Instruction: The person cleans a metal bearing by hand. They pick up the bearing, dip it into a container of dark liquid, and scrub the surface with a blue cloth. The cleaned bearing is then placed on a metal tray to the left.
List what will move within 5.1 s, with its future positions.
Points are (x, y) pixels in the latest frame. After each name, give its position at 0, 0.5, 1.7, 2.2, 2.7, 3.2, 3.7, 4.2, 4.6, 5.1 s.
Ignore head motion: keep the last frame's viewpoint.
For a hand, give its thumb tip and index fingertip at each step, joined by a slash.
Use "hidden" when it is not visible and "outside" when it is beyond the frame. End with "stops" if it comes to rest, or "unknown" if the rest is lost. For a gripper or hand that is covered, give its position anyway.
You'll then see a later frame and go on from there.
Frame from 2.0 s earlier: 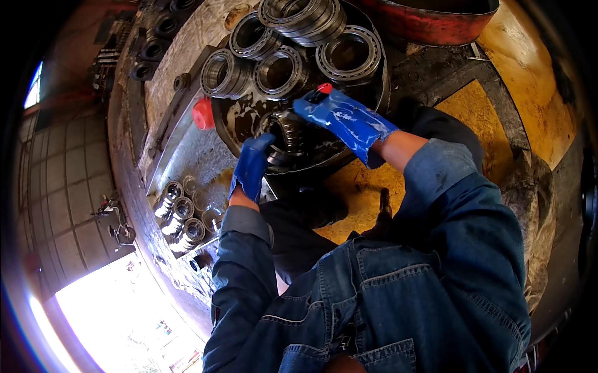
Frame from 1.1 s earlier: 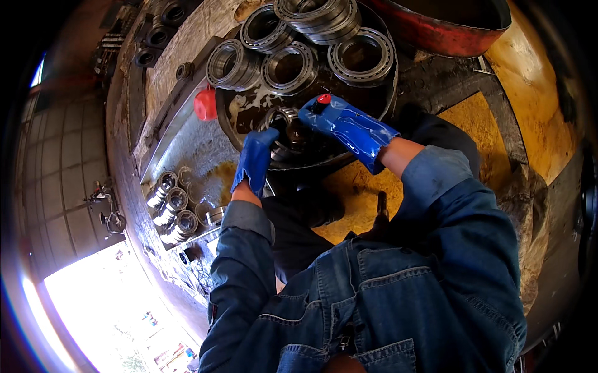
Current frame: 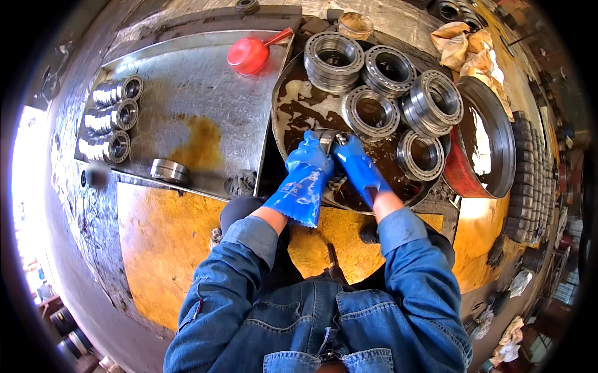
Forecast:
steel roller bearing: (326, 147) (331, 152) (337, 150) (341, 150) (342, 149) (339, 146) (332, 145) stops
left hand: (329, 157)/(306, 136) (326, 152)/(303, 133) (331, 153)/(310, 136) (331, 151)/(315, 136) (337, 150)/(316, 135) (334, 148)/(314, 135) (326, 148)/(310, 135) (332, 148)/(312, 136) stops
right hand: (331, 141)/(333, 135) (334, 165)/(354, 155) (336, 162)/(363, 150) (339, 155)/(361, 143) (339, 149)/(351, 139) (337, 142)/(341, 133) (335, 137)/(332, 130) (336, 138)/(327, 136) (338, 141)/(339, 129) (338, 141)/(346, 132)

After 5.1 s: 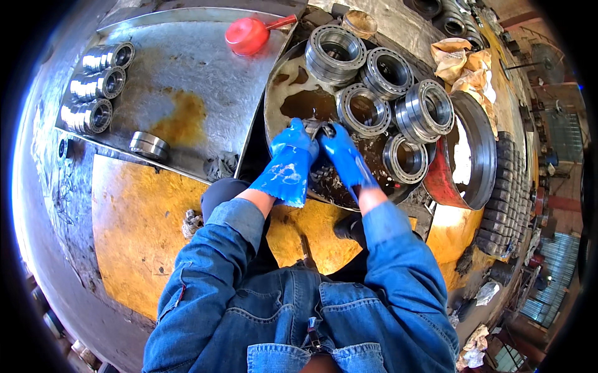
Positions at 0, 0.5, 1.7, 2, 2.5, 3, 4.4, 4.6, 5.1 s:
right hand: (319, 134)/(328, 126) (320, 142)/(338, 131) (316, 133)/(315, 123) (312, 149)/(331, 138) (316, 147)/(333, 136) (317, 135)/(326, 124) (317, 132)/(316, 126) (315, 130)/(318, 124) (313, 133)/(310, 126)

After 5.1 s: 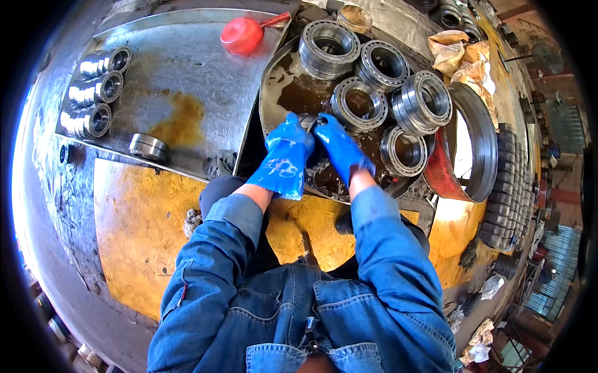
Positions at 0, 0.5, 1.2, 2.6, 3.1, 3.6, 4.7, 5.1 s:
steel roller bearing: (309, 131) (313, 130) (322, 137) (306, 140) (304, 140) (310, 137) stops
left hand: (307, 135)/(291, 123) (312, 133)/(295, 122) (314, 135)/(298, 121) (302, 129)/(289, 115) (306, 122)/(295, 118) (306, 111)/(309, 114) (306, 115)/(317, 122) (312, 111)/(316, 125)
right hand: (315, 128)/(313, 122) (319, 127)/(316, 120) (318, 145)/(340, 130) (331, 166)/(332, 160) (318, 159)/(315, 147) (311, 155)/(310, 146) (301, 161)/(303, 149) (319, 127)/(305, 127)

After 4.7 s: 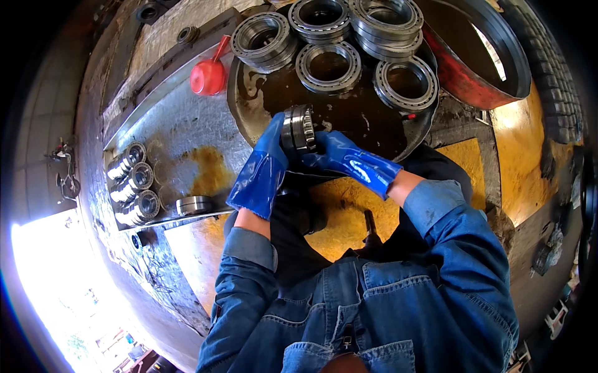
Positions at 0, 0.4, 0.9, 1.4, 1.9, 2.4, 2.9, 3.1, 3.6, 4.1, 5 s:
steel roller bearing: (299, 131) (302, 132) (306, 122) (305, 123) (303, 122) (304, 123) (306, 122) (305, 123) (307, 122) (306, 122) (325, 126)
left hand: (283, 113)/(299, 112) (287, 106)/(303, 113) (314, 122)/(288, 113) (314, 121)/(288, 114) (313, 122)/(283, 112) (314, 122)/(288, 115) (314, 123)/(289, 115) (311, 123)/(287, 116) (313, 122)/(295, 116) (314, 118)/(297, 114) (315, 121)/(311, 99)
right hand: (302, 156)/(304, 142) (295, 118)/(290, 123) (310, 166)/(304, 153) (301, 145)/(295, 139) (305, 145)/(300, 138) (319, 146)/(315, 142) (306, 139)/(298, 133) (322, 143)/(313, 138) (317, 133)/(307, 129) (311, 146)/(305, 136) (320, 127)/(329, 114)

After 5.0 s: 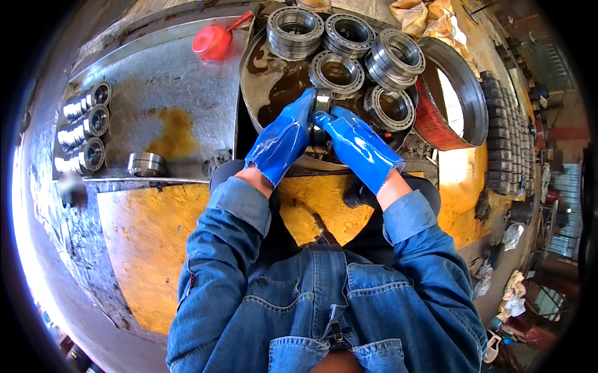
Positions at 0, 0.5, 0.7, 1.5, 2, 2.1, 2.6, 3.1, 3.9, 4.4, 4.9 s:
steel roller bearing: (320, 117) (335, 123) (342, 126) (344, 126) (339, 125) (333, 123) (335, 127) (331, 127) (345, 128) (336, 125) (338, 131)
left hand: (317, 110)/(320, 91) (329, 121)/(331, 95) (332, 123)/(335, 95) (334, 122)/(328, 99) (339, 117)/(332, 101) (337, 111)/(333, 101) (326, 99)/(338, 109) (328, 96)/(343, 113) (338, 94)/(350, 111) (340, 99)/(353, 109) (336, 111)/(341, 98)
right hand: (317, 117)/(323, 110) (337, 120)/(346, 114) (337, 122)/(347, 117) (328, 116)/(340, 116) (332, 113)/(344, 115) (330, 113)/(342, 115) (332, 112)/(344, 119) (330, 110)/(343, 116) (341, 115)/(349, 117) (336, 110)/(345, 113) (334, 111)/(348, 119)

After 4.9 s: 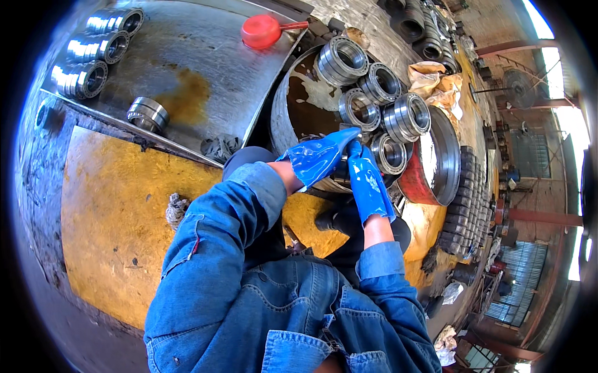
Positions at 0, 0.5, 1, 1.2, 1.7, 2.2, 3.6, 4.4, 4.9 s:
steel roller bearing: (348, 159) (347, 160) (349, 161) (346, 159) (348, 160) (347, 160) (350, 159) (280, 68) (193, 136)
left hand: (354, 142)/(360, 133) (353, 145)/(358, 132) (356, 141)/(361, 134) (354, 147)/(359, 132) (358, 144)/(363, 138) (353, 148)/(359, 136) (356, 142)/(362, 136) (268, 69)/(283, 73) (184, 126)/(196, 126)
right hand: (354, 142)/(357, 152) (354, 136)/(351, 150) (355, 137)/(351, 149) (357, 139)/(352, 150) (356, 138)/(353, 149) (357, 140)/(354, 150) (358, 138)/(353, 150) (281, 71)/(290, 80) (197, 130)/(213, 132)

